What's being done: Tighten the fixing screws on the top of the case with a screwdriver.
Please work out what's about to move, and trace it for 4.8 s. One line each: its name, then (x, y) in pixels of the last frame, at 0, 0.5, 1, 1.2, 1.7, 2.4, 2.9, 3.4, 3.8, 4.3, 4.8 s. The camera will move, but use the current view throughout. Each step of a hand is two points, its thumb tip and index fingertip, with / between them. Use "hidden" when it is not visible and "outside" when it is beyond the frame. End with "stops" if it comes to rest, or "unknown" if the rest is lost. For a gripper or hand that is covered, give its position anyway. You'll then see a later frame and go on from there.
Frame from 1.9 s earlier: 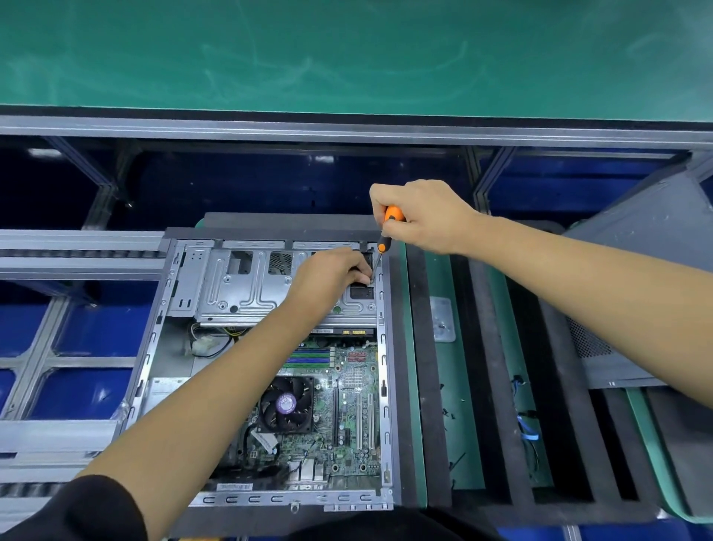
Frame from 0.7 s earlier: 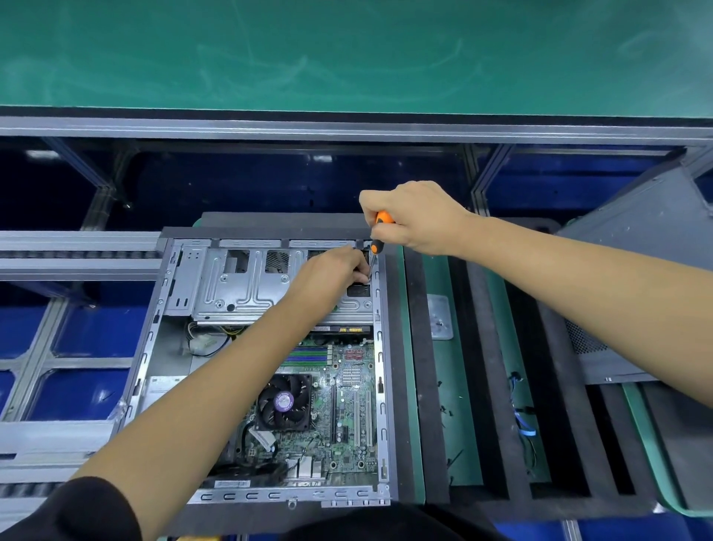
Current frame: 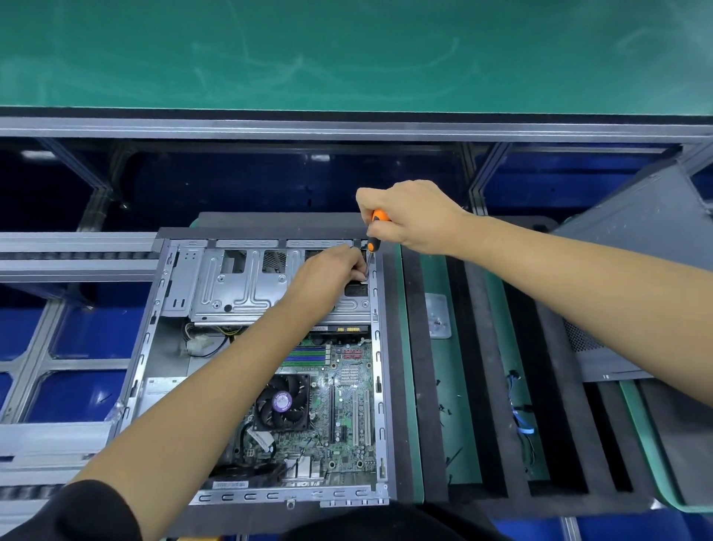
orange and black screwdriver: (374, 233) (375, 231) (374, 231) (374, 231) (372, 232) (369, 231) (369, 234) (367, 234) (366, 249) (380, 244) (379, 244)
left hand: (350, 274)/(355, 275) (352, 272)/(355, 274) (351, 272)/(356, 274) (352, 272)/(356, 274) (359, 271)/(356, 273) (372, 268)/(359, 270) stops
right hand: (374, 225)/(376, 221) (375, 223)/(375, 220) (374, 222)/(374, 220) (377, 222)/(377, 220) (381, 230)/(373, 224) (366, 220)/(385, 214) (367, 222)/(383, 213) (367, 226)/(367, 209) (355, 220)/(384, 214) (386, 224)/(406, 222) (384, 223)/(397, 227)

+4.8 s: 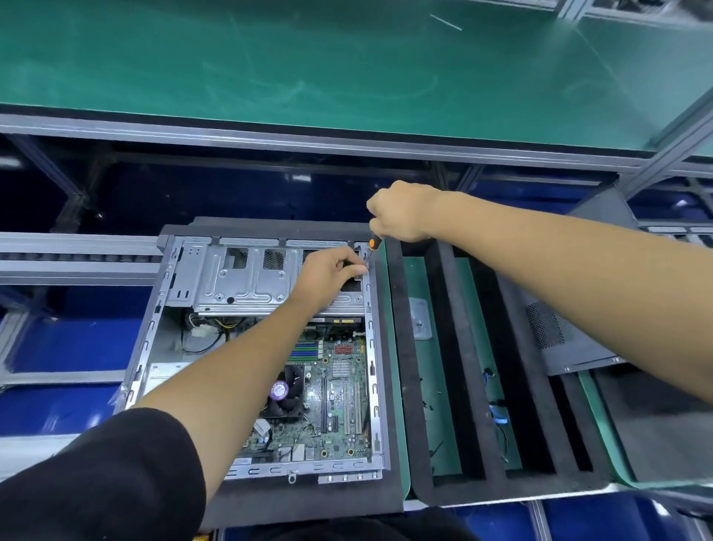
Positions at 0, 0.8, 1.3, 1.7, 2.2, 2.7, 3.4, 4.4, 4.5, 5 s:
orange and black screwdriver: (374, 241) (357, 248) (363, 236) (355, 244) (366, 234) (359, 241) (346, 219) (338, 218) (338, 218) (348, 216)
left hand: (363, 269)/(362, 270) (357, 271)/(362, 272) (359, 271)/(359, 271) (358, 270)/(359, 270) (356, 275)/(355, 274) (353, 275)/(353, 275) (315, 250)/(325, 246) (317, 260)/(306, 259) (317, 262)/(307, 261) (318, 259)/(316, 262)
right hand: (379, 223)/(390, 226) (364, 233)/(349, 232) (360, 237)/(356, 221) (354, 226)/(357, 224) (372, 225)/(352, 211) (369, 224)/(363, 222) (357, 205)/(357, 195) (352, 212)/(358, 202) (352, 213)/(358, 201) (360, 209)/(367, 199)

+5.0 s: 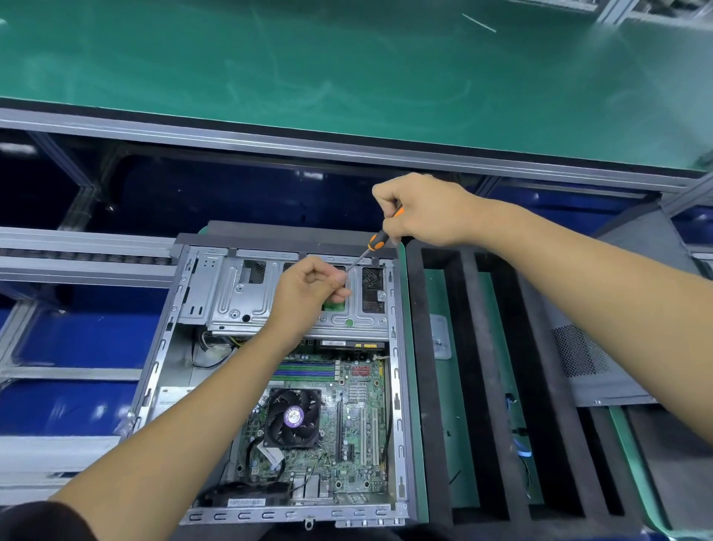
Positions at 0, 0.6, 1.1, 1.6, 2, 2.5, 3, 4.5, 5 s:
orange and black screwdriver: (380, 238) (397, 257) (406, 283) (395, 292) (394, 292) (393, 293) (393, 294) (402, 286) (398, 281)
left hand: (341, 278)/(339, 281) (364, 300)/(358, 293) (395, 321)/(382, 317) (392, 324)/(380, 318) (387, 331)/(378, 324) (378, 320)/(377, 315) (372, 319)/(377, 312) (399, 308)/(406, 290) (409, 319)/(402, 295)
right hand: (394, 230)/(403, 220) (409, 251)/(419, 235) (409, 271)/(417, 263) (397, 273)/(401, 268) (393, 270)/(395, 268) (394, 269)/(396, 266) (394, 279)/(401, 273) (407, 277)/(389, 276) (395, 280)/(397, 267)

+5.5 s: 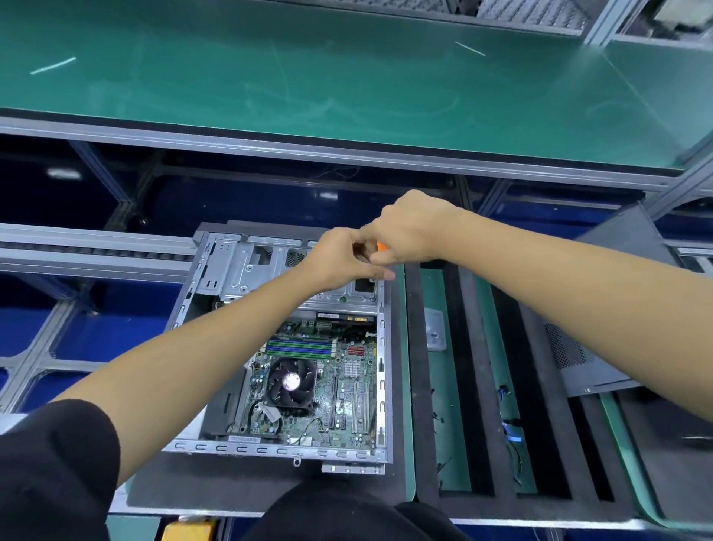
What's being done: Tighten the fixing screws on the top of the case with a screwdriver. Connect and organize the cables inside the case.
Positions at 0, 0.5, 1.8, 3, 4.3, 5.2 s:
orange and black screwdriver: (380, 249) (379, 256) (382, 263) (419, 386) (417, 405) hidden
blue and black cable bundle: (510, 431) (510, 431) (510, 431) (512, 429) (491, 262) (316, 235)
left hand: (392, 279)/(376, 266) (385, 282)/(371, 262) (379, 279)/(376, 274) (393, 372)/(393, 361) (447, 246)/(453, 255) (261, 329)/(250, 319)
right hand: (372, 250)/(377, 237) (376, 252)/(365, 239) (384, 258)/(376, 252) (527, 433)/(518, 422) (511, 244)/(532, 246) (319, 257)/(325, 254)

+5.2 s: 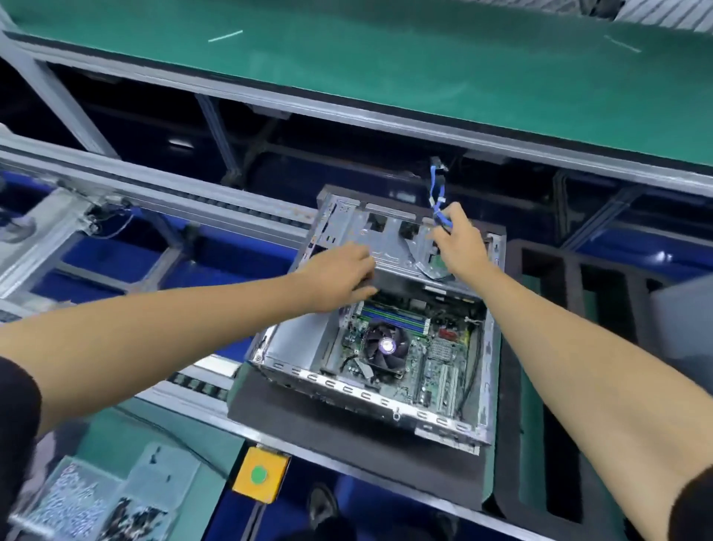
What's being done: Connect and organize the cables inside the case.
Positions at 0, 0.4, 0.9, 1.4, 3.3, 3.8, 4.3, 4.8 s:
blue and black cable bundle: (438, 210) (442, 212) (439, 215) (442, 216) (444, 223) (446, 223) (441, 222) (439, 222)
left hand: (375, 287)/(364, 276) (366, 295)/(355, 288) (371, 290)/(372, 290) (384, 293)/(393, 279) (410, 300)/(408, 293) unknown

